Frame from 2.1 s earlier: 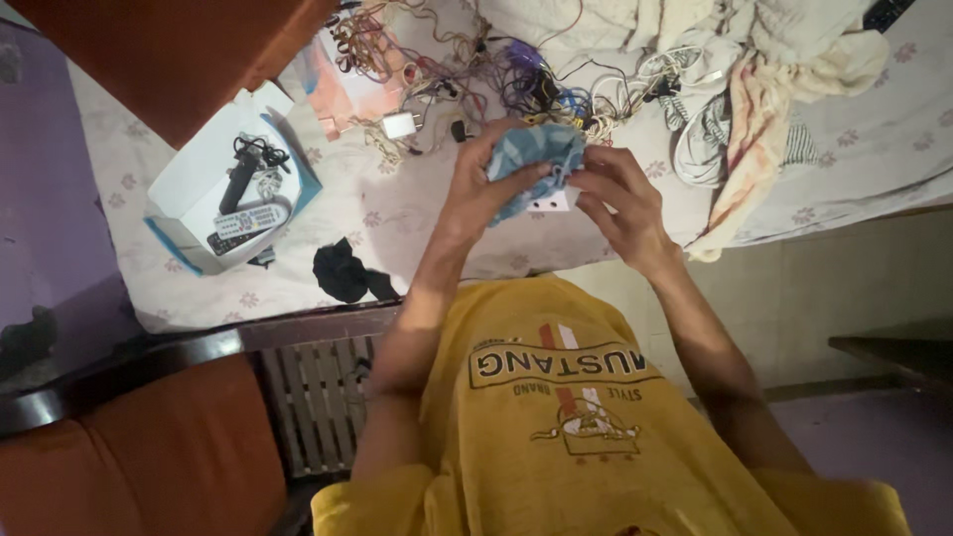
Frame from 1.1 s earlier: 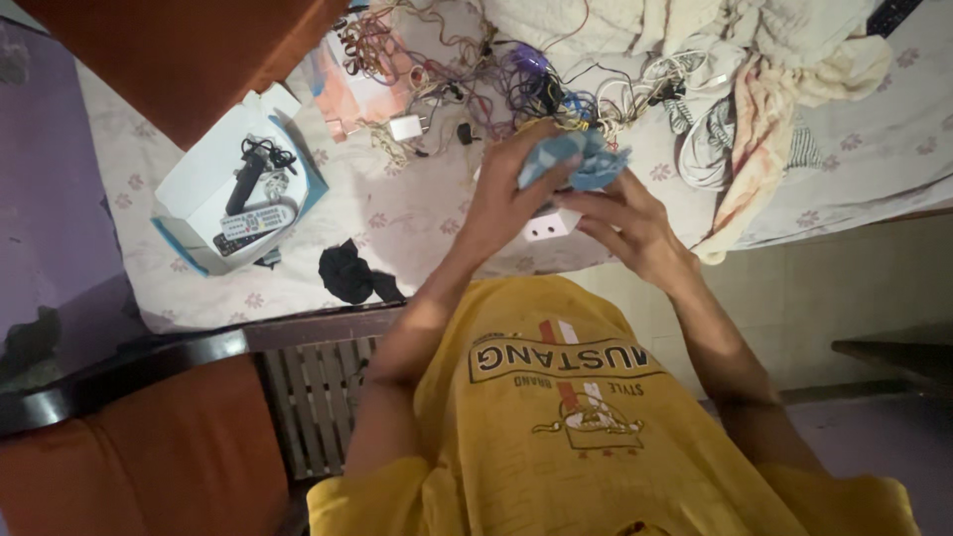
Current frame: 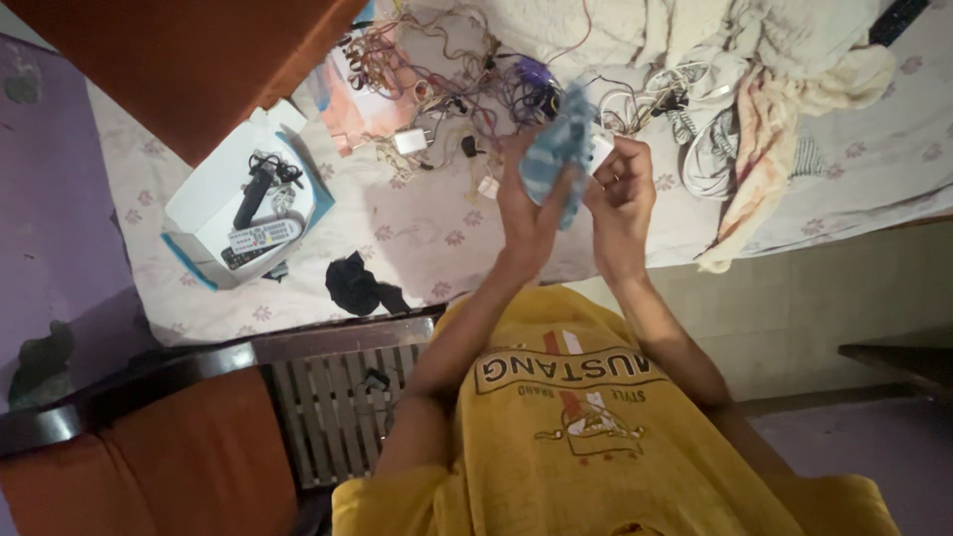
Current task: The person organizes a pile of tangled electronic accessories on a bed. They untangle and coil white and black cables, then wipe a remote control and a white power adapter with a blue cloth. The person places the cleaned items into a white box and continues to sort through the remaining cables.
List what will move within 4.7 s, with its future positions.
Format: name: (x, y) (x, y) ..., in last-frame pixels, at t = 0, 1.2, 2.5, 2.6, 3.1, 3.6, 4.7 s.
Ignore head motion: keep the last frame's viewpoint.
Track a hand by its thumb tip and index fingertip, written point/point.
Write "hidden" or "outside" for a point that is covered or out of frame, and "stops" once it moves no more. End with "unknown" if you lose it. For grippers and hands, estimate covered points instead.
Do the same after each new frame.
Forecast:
blue patterned cloth: (557, 155) (409, 141) (513, 186) (516, 199) (557, 201) (510, 169) (545, 181)
white multi-socket adapter: (597, 152) (214, 229) stops
white USB charger: (411, 141) (418, 134) (531, 225) (550, 229) (549, 219) (548, 209) (593, 169)
left hand: (567, 171)/(543, 134) (407, 160)/(392, 127) (526, 198)/(514, 160) (527, 220)/(523, 179) (548, 208)/(544, 180) (520, 148)/(519, 155) (561, 183)/(556, 172)
right hand: (576, 178)/(606, 147) (499, 237)/(491, 221) (534, 215)/(527, 191) (555, 213)/(537, 195) (549, 235)/(553, 230) (548, 225)/(547, 198) (606, 175)/(601, 145)

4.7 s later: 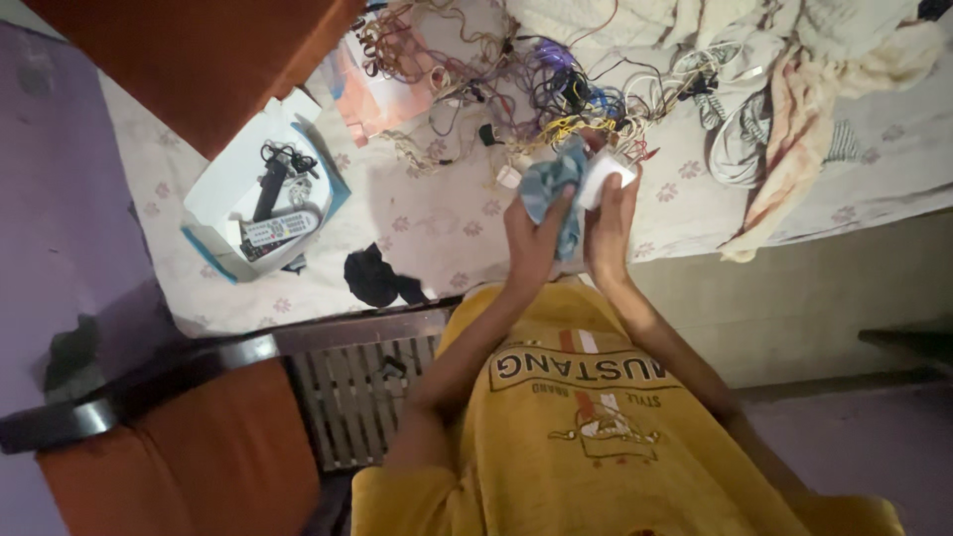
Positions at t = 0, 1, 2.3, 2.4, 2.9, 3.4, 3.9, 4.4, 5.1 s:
blue patterned cloth: (554, 188) (266, 218) (577, 186) (580, 198) (551, 165) (544, 219) (543, 231) (528, 231) (558, 207)
white USB charger: (603, 180) (259, 193) (263, 166) stops
small white plug adapter: (509, 177) (509, 177) (572, 220) (579, 224) (552, 209) (575, 215) (574, 217) (555, 227) (575, 222)
left hand: (571, 190)/(566, 177) (245, 201)/(244, 202) (566, 215)/(551, 182) (577, 210)/(562, 179) (534, 153)/(539, 164) (548, 222)/(546, 199) (542, 228)/(547, 219) (519, 198)/(529, 203) (561, 214)/(553, 191)
right hand: (618, 182)/(612, 149) (540, 232)/(536, 226) (569, 227)/(571, 213) (567, 230)/(566, 224) (556, 224)/(555, 207) (589, 216)/(568, 201) (587, 218)/(565, 206) (555, 241)/(548, 222) (561, 236)/(554, 221)

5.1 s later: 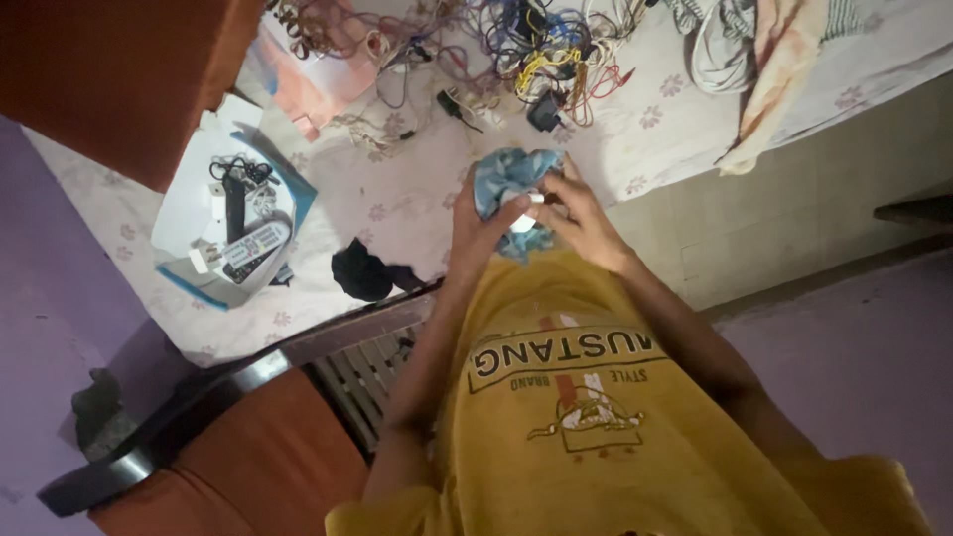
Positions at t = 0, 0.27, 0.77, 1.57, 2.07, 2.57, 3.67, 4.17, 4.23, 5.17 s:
blue patterned cloth: (514, 186) (463, 215) (287, 256) (452, 139) (411, 199) (424, 162) (474, 142) (458, 131) (454, 131) (460, 137)
small white plug adapter: (523, 213) (468, 227) (272, 238) (178, 244) stops
small black charger: (448, 103) (448, 103) (448, 103) (414, 146) (393, 173) hidden hidden (476, 161) (473, 160) (466, 174)
left hand: (517, 195)/(506, 168) (457, 194)/(454, 182) (268, 240)/(246, 249) (469, 147)/(433, 141) (418, 189)/(398, 185) (435, 193)/(392, 159) (463, 158)/(438, 135) (457, 137)/(447, 122) (453, 133)/(445, 118) (456, 144)/(434, 125)
right hand: (527, 212)/(518, 196) (482, 217)/(474, 206) (430, 246)/(417, 223) (504, 264)/(499, 244) (498, 196)/(488, 186) (482, 149)/(458, 130) (485, 152)/(481, 127) (483, 157)/(485, 140) (477, 160)/(484, 141) (465, 197)/(473, 124)

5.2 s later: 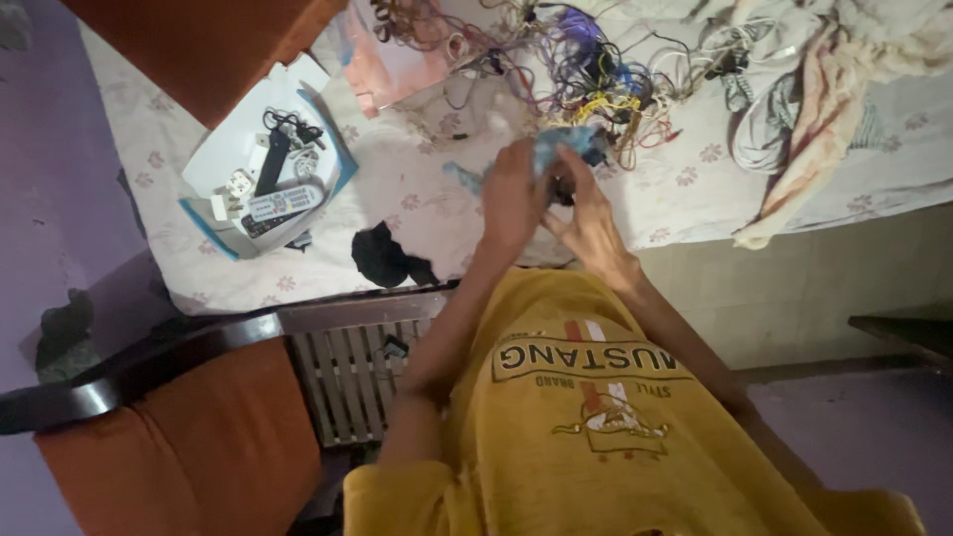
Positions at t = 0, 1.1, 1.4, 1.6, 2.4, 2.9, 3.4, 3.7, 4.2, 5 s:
blue patterned cloth: (548, 153) (293, 226) (434, 197) (584, 180) (802, 143) (949, 102) (774, 74) (613, 117) (607, 190) (616, 78)
black remote with coloured buttons: hidden hidden hidden hidden outside outside (874, 121) (776, 139) (689, 135) (644, 169)
left hand: (544, 158)/(527, 137) (299, 214)/(271, 230) (420, 175)/(399, 158) (559, 171)/(555, 141) (752, 181)/(774, 120) (847, 130)/(890, 88) (772, 115)/(762, 91) (600, 127)/(595, 91) (617, 191)/(606, 160) (600, 82)/(592, 52)
right hand: (537, 208)/(569, 143) (539, 202)/(533, 180) (633, 194)/(631, 180) (724, 179)/(725, 165) outside outside (813, 143)/(860, 113) (809, 147)/(848, 119) (678, 149)/(678, 115) (612, 212)/(659, 145)

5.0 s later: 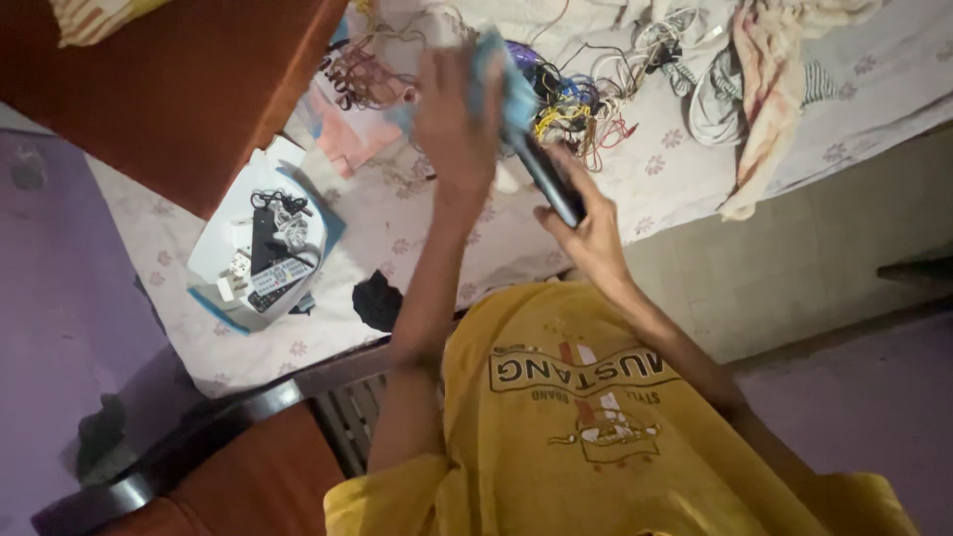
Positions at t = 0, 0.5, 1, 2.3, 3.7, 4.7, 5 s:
blue patterned cloth: (499, 86) (547, 142) (453, 92) (380, 257) (374, 252) stops
black remote with coloured buttons: (539, 164) (539, 139) (553, 142) (315, 183) (265, 240) stops
long off-white cable: hidden hidden hidden hidden (451, 149) (473, 255) (497, 163)
small tangled beige wire bundle: hidden hidden hidden (382, 182) hidden hidden (360, 201)
tangle of multicoloured cables: (543, 89) (543, 89) (543, 89) (543, 89) (543, 89) (543, 89) (489, 108)
left hand: (502, 92)/(486, 68) (566, 146)/(569, 119) (521, 110)/(513, 73) (356, 224)/(350, 232) (446, 167)/(445, 149) (460, 299)/(456, 271) (351, 219)/(331, 217)
right hand: (543, 210)/(567, 139) (570, 189)/(622, 126) (570, 189)/(621, 123) (457, 238)/(449, 218) (515, 274)/(513, 256) (473, 230)/(460, 216) (527, 159)/(527, 139)

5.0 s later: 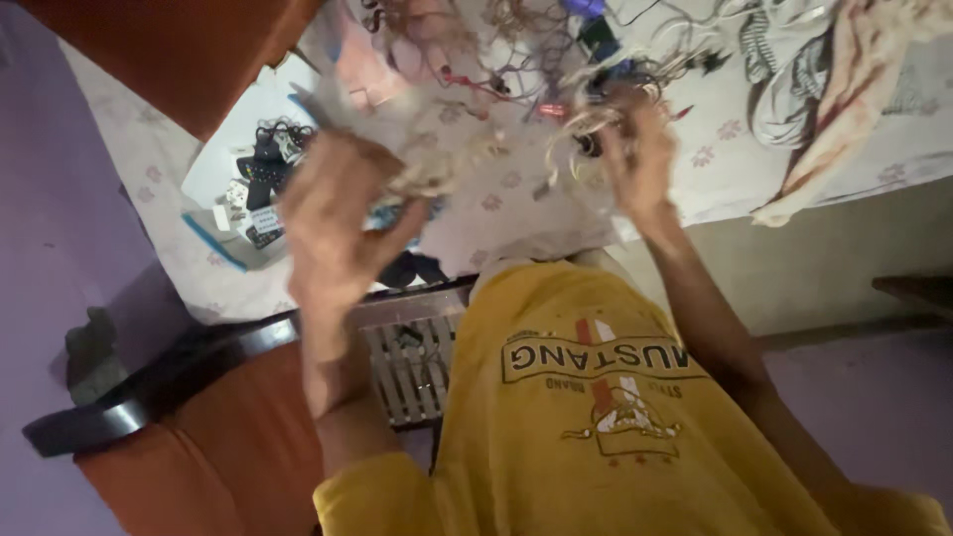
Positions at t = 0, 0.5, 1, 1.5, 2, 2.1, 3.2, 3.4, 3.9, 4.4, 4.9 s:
long off-white cable: (578, 131) (737, 51) (686, 104) (705, 134) (673, 85) (653, 98) (744, 115) (780, 127) (677, 176) (799, 117) (626, 241)
small tangled beige wire bundle: (439, 161) (399, 99) (351, 26) stops
tangle of multicoloured cables: (558, 60) (575, 39) (586, 34) stops
left hand: (416, 177)/(398, 173) (413, 39)/outside (663, 99)/(680, 78) (720, 118)/(713, 140) (632, 88)/(646, 64) (616, 85)/(634, 50) (644, 136)/(644, 115) (661, 190)/(673, 177) (646, 197)/(661, 171) (641, 202)/(650, 183) (649, 196)/(636, 194)
right hand: (597, 127)/(601, 104) (745, 75)/(722, 93) (711, 116)/(685, 130) (654, 133)/(646, 114) (674, 122)/(653, 105) (668, 122)/(645, 102) (697, 138)/(676, 150) (817, 89)/(788, 81) (706, 154)/(691, 148) (687, 190)/(674, 178) (662, 240)/(648, 221)

